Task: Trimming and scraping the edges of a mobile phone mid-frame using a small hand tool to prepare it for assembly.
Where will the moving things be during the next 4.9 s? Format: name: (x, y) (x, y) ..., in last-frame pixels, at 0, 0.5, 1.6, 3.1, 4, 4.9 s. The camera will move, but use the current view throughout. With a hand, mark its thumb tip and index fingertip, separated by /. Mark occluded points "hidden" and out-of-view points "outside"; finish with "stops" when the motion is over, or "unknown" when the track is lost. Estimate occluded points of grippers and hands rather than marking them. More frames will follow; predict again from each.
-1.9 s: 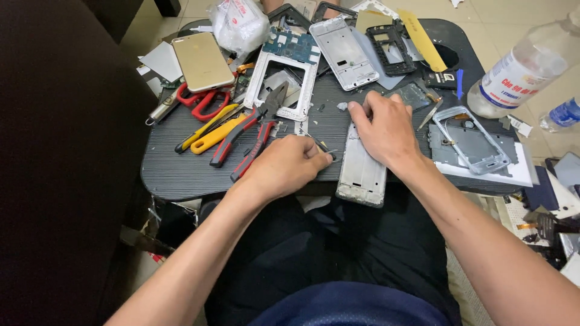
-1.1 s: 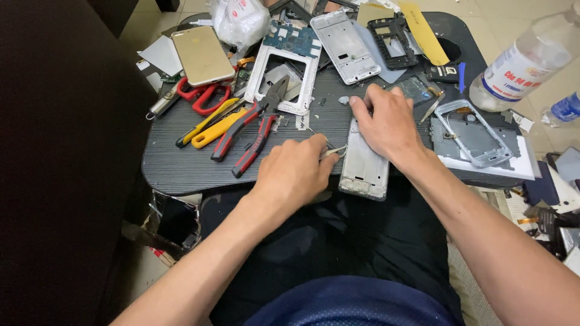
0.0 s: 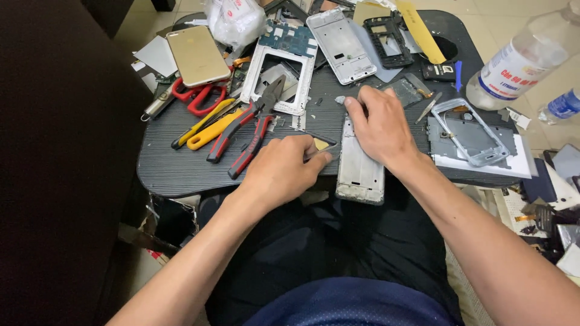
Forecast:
small metal scraping tool: (324, 150) (326, 152) (325, 155) (328, 154) (329, 155) (334, 160)
left hand: (321, 155)/(308, 170) (322, 158)/(310, 173) (322, 163)/(308, 172) (326, 163)/(313, 165) (328, 162)/(315, 164) (331, 167)/(314, 164)

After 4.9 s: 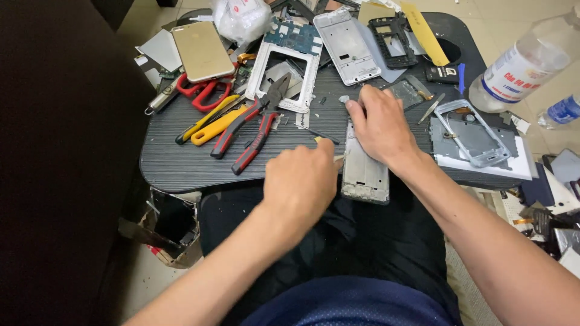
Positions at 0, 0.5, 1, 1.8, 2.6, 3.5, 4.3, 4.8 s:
silver phone mid-frame: (366, 158) (365, 157) (366, 158) (365, 157) (371, 141) stops
small metal scraping tool: (338, 158) (339, 143) (330, 154) (332, 148) (337, 113) hidden hidden hidden
left hand: (334, 165)/(317, 162) (337, 150)/(319, 150) (330, 162)/(318, 171) (332, 155)/(317, 156) (321, 125)/(327, 113) (341, 138)/(332, 139) stops
right hand: (349, 100)/(361, 114) (347, 104)/(361, 115) (348, 102)/(361, 115) (348, 102)/(360, 116) (354, 98)/(367, 98) (346, 105)/(366, 98) (346, 104)/(362, 103) (343, 103)/(363, 104)

